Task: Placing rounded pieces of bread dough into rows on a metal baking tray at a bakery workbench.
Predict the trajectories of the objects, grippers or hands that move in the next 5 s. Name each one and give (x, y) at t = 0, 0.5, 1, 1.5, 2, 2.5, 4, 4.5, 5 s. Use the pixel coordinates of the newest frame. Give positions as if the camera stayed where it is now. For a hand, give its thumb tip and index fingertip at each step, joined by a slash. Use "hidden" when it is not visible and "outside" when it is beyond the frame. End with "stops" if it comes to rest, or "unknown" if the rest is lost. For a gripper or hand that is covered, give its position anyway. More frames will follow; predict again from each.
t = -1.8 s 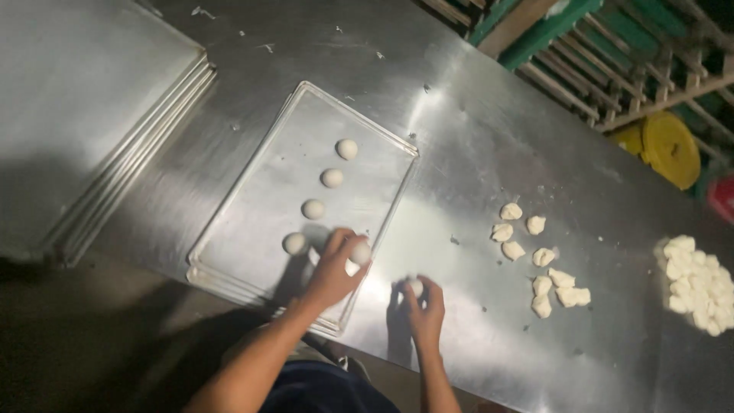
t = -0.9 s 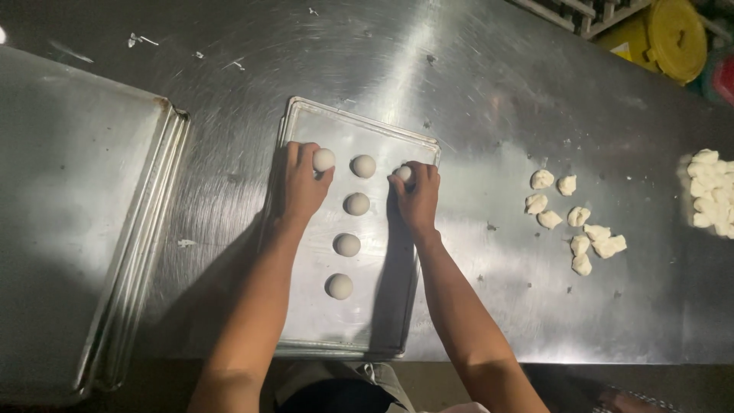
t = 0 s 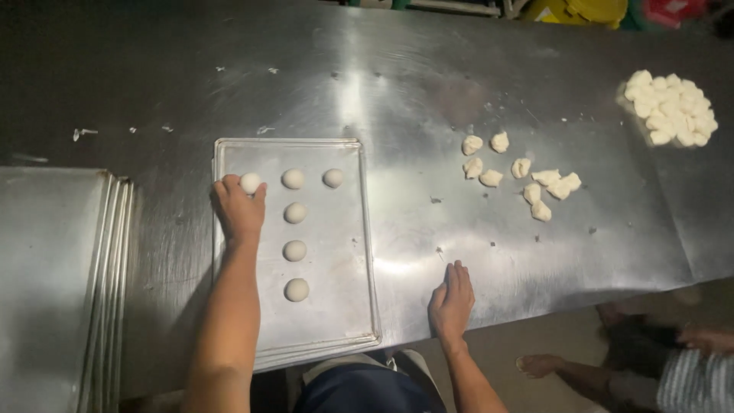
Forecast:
round white dough ball: (250, 182) (223, 179) stops
small white dough piece: (473, 168) (473, 168) (473, 168) (465, 176) (416, 254) (399, 255) (406, 209) (436, 227) (385, 249)
small white dough piece: (491, 178) (491, 178) (491, 178) (468, 182) (427, 257) (444, 256) (490, 213) (467, 231) (513, 250)
left hand: (265, 188)/(240, 180) (408, 265)/(395, 235) (414, 272)/(406, 249) (411, 275)/(405, 249) (412, 275)/(404, 250) (404, 258)/(390, 255) (410, 205)/(411, 200) (440, 227)/(442, 219) (392, 247)/(392, 238)
right hand: (443, 287)/(453, 266) (445, 289)/(449, 266) (469, 192)/(487, 176) (452, 179)/(454, 171) (415, 271)/(417, 240) (440, 263)/(439, 246) (480, 212)/(481, 203) (454, 230)/(457, 220) (499, 249)/(500, 240)

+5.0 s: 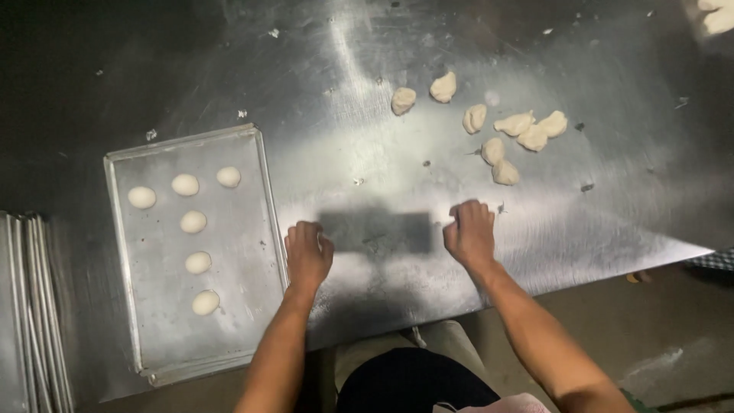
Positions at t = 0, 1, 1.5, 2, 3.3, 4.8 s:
small white dough piece: (310, 244) (297, 266) (326, 268) (319, 273) (303, 325) (81, 246)
small white dough piece: (468, 225) (444, 245) (408, 245) (453, 262) (433, 311) (145, 221)
left hand: (323, 238)/(322, 229) (308, 250)/(307, 246) (337, 258)/(335, 242) (326, 259)/(319, 250) (330, 315)/(309, 289) (148, 233)/(124, 225)
right hand: (453, 224)/(452, 213) (427, 237)/(428, 228) (388, 240)/(386, 228) (432, 252)/(432, 239) (443, 302)/(444, 279) (204, 211)/(223, 185)

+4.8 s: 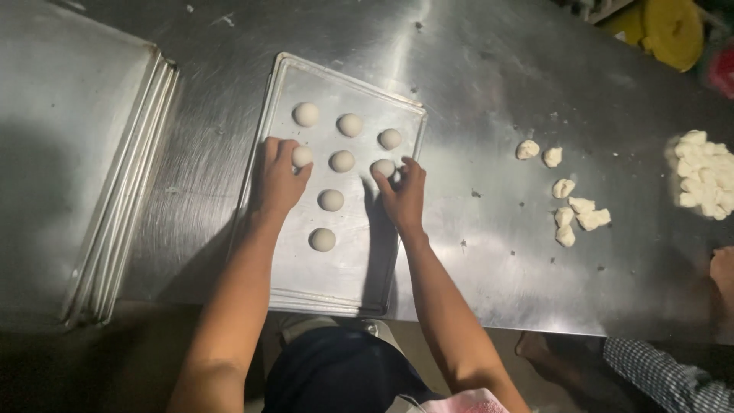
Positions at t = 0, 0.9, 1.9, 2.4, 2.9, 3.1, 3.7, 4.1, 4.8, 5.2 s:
small white dough piece: (300, 156) (322, 173) stops
small white dough piece: (383, 169) (397, 181) stops
small white dough piece: (563, 216) (563, 216) (563, 216) (499, 249) (465, 267) (463, 263) (425, 255) (439, 217) (427, 277) (464, 211)
small white dough piece: (565, 235) (565, 235) (530, 253) (509, 264) (479, 279) (488, 272) (533, 284) (522, 239) (542, 305) (520, 227)
left hand: (311, 167)/(300, 148) (415, 228)/(410, 204) (455, 277)/(453, 252) (455, 279)/(454, 251) (455, 284)/(462, 254) (462, 285)/(467, 256) (441, 258)/(429, 249) (463, 218)/(456, 210) (444, 276)/(443, 267) (481, 210)/(479, 205)
right hand: (381, 177)/(405, 163) (463, 299)/(476, 279) (543, 235)/(573, 220) (500, 261)/(511, 245) (476, 287)/(485, 269) (490, 279)/(493, 263) (533, 283)/(536, 275) (510, 237)/(516, 230) (528, 300)/(531, 289) (512, 228)/(516, 222)

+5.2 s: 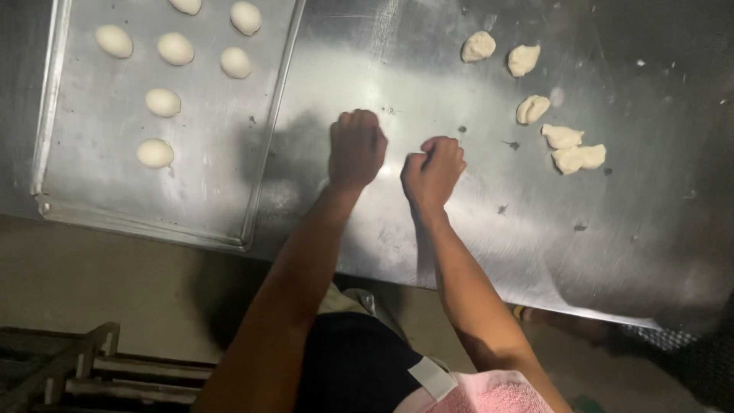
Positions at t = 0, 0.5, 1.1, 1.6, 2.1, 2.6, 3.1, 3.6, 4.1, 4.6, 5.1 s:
small white dough piece: (359, 139) (318, 226) (353, 164) (285, 227) (345, 196) (302, 230) (326, 226) (308, 243) (301, 244) (280, 233) (84, 119)
small white dough piece: (434, 164) (440, 275) (433, 197) (451, 270) (408, 219) (422, 262) (415, 239) (420, 281) (419, 276) (416, 265) (206, 145)
left hand: (378, 139)/(375, 131) (333, 226)/(335, 219) (364, 158)/(362, 151) (306, 227)/(304, 216) (352, 188)/(355, 173) (316, 226)/(318, 214) (334, 219)/(332, 200) (321, 238)/(321, 229) (321, 246)/(316, 220) (293, 241)/(292, 221) (128, 127)/(104, 100)
right hand: (421, 164)/(427, 156) (424, 265)/(427, 254) (422, 190)/(427, 184) (435, 261)/(438, 250) (400, 208)/(402, 197) (415, 252)/(413, 241) (411, 232)/(415, 219) (415, 269)/(415, 257) (410, 275)/(423, 256) (407, 254)/(429, 249) (210, 145)/(225, 130)

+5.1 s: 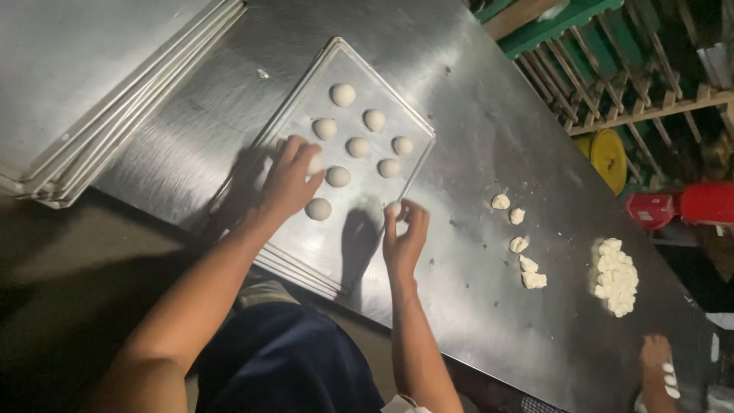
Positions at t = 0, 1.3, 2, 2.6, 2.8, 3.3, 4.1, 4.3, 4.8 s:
small white dough piece: (312, 165) (321, 150) (318, 138) stops
small white dough piece: (396, 211) (386, 184) stops
small white dough piece: (500, 201) (500, 201) (500, 201) (500, 201) (500, 201) (497, 193) (422, 228) (419, 225) (408, 219)
small white dough piece: (517, 216) (517, 216) (517, 216) (517, 216) (530, 205) (509, 203) (428, 250) (438, 262) (477, 289)
left hand: (324, 176)/(322, 153) (325, 165)/(324, 141) (411, 226)/(413, 196) (434, 257)/(445, 231) (433, 258)/(444, 232) (430, 262)/(439, 236) (435, 245)/(434, 229) (430, 241)/(431, 233) (429, 222)/(429, 206)
right hand: (386, 209)/(401, 202) (444, 279)/(460, 269) (450, 285)/(462, 268) (537, 222)/(561, 219) (533, 206)/(546, 203) (514, 202)/(509, 195) (464, 229)/(436, 229) (467, 249)/(455, 247) (481, 286)/(490, 282)

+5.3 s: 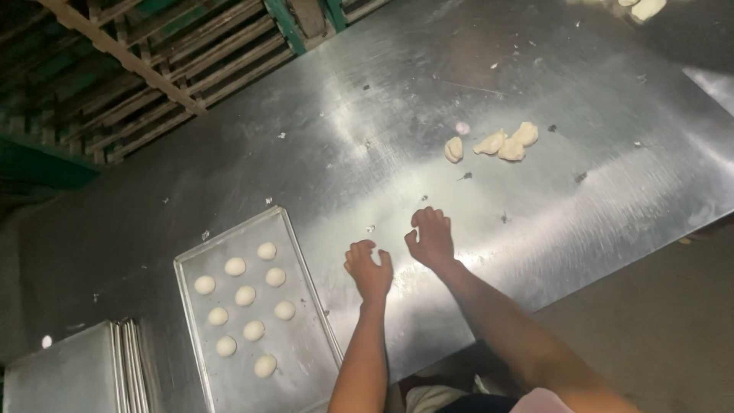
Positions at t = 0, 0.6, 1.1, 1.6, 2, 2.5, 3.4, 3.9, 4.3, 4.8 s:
small white dough piece: (369, 260) (353, 285) (377, 232) (373, 287) (373, 232) (401, 258) (390, 295) (390, 274) (393, 300) (387, 298)
small white dough piece: (427, 232) (476, 244) (421, 213) (492, 244) (469, 193) (458, 231) (477, 256) (449, 244) (459, 264) (452, 262)
left hand: (383, 256)/(375, 248) (362, 275)/(359, 267) (380, 225)/(379, 221) (382, 278)/(377, 270) (375, 225)/(373, 218) (409, 251)/(406, 245) (396, 285)/(392, 277) (397, 268)/(387, 256) (396, 291)/(393, 286) (396, 291)/(378, 276)
right hand: (416, 234)/(416, 225) (467, 251)/(461, 239) (414, 219)/(411, 209) (477, 252)/(474, 242) (456, 200)/(453, 191) (449, 237)/(446, 231) (463, 257)/(459, 253) (443, 240)/(433, 234) (454, 265)/(443, 259) (448, 265)/(434, 250)

